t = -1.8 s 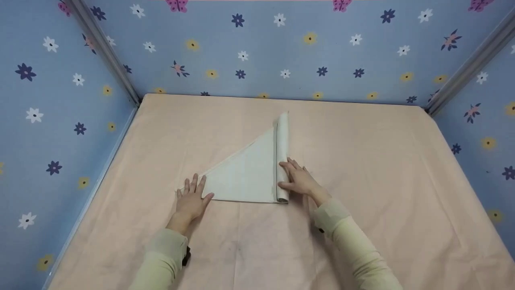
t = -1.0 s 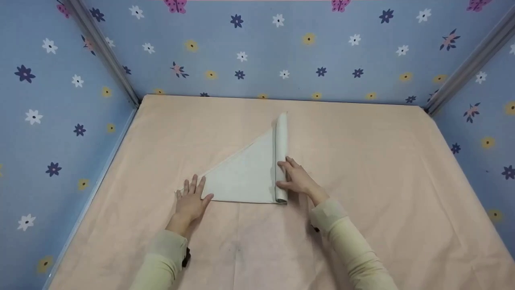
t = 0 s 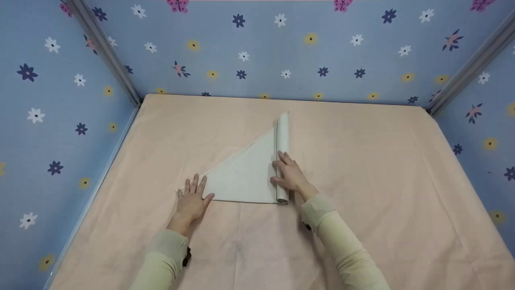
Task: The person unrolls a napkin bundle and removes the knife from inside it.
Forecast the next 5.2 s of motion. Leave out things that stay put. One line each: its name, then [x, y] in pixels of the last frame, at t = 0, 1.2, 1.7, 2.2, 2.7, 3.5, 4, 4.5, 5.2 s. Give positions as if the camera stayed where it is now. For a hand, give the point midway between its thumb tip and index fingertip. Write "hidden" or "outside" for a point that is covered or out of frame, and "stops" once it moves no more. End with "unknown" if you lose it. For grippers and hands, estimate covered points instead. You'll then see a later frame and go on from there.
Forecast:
right hand: [266, 167] [274, 166] [277, 166] unknown

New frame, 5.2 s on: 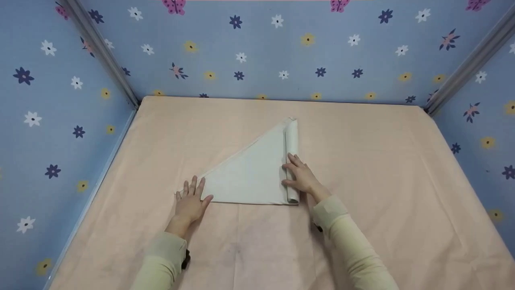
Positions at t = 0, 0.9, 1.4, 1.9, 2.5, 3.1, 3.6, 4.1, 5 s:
right hand: [277, 170] [281, 171] [283, 171] [287, 170] [289, 170] [294, 169] [298, 169] [302, 170] [298, 168]

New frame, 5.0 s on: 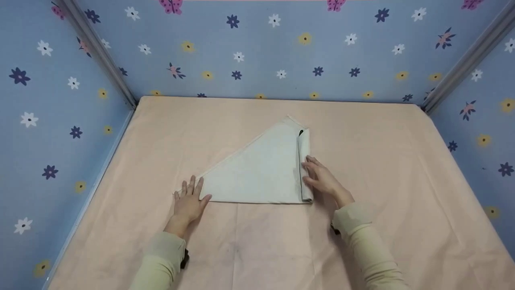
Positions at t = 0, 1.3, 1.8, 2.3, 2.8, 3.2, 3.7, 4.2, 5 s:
right hand: [296, 167] [291, 170] [293, 171] [294, 171] [297, 170] [299, 170] [301, 169] [303, 169] [307, 170]

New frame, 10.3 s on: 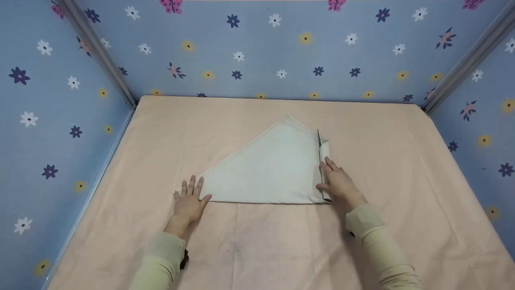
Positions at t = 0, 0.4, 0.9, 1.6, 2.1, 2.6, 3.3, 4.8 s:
dark table knife: [319, 139] [323, 141] [323, 142] [326, 143] [327, 143] [328, 145] [332, 146] [334, 148]
right hand: [313, 171] [316, 170] [317, 171] [324, 170] [326, 170] [329, 169] [335, 171] [331, 164]

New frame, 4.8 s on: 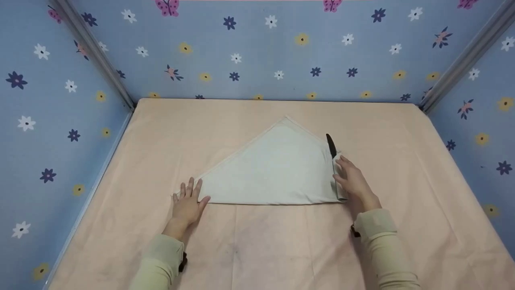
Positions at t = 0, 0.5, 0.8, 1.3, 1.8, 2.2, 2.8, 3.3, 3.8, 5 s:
dark table knife: [332, 148] [332, 148] [332, 148] [332, 149] [336, 150] [338, 149] [339, 150] [340, 150] [342, 150] [346, 152]

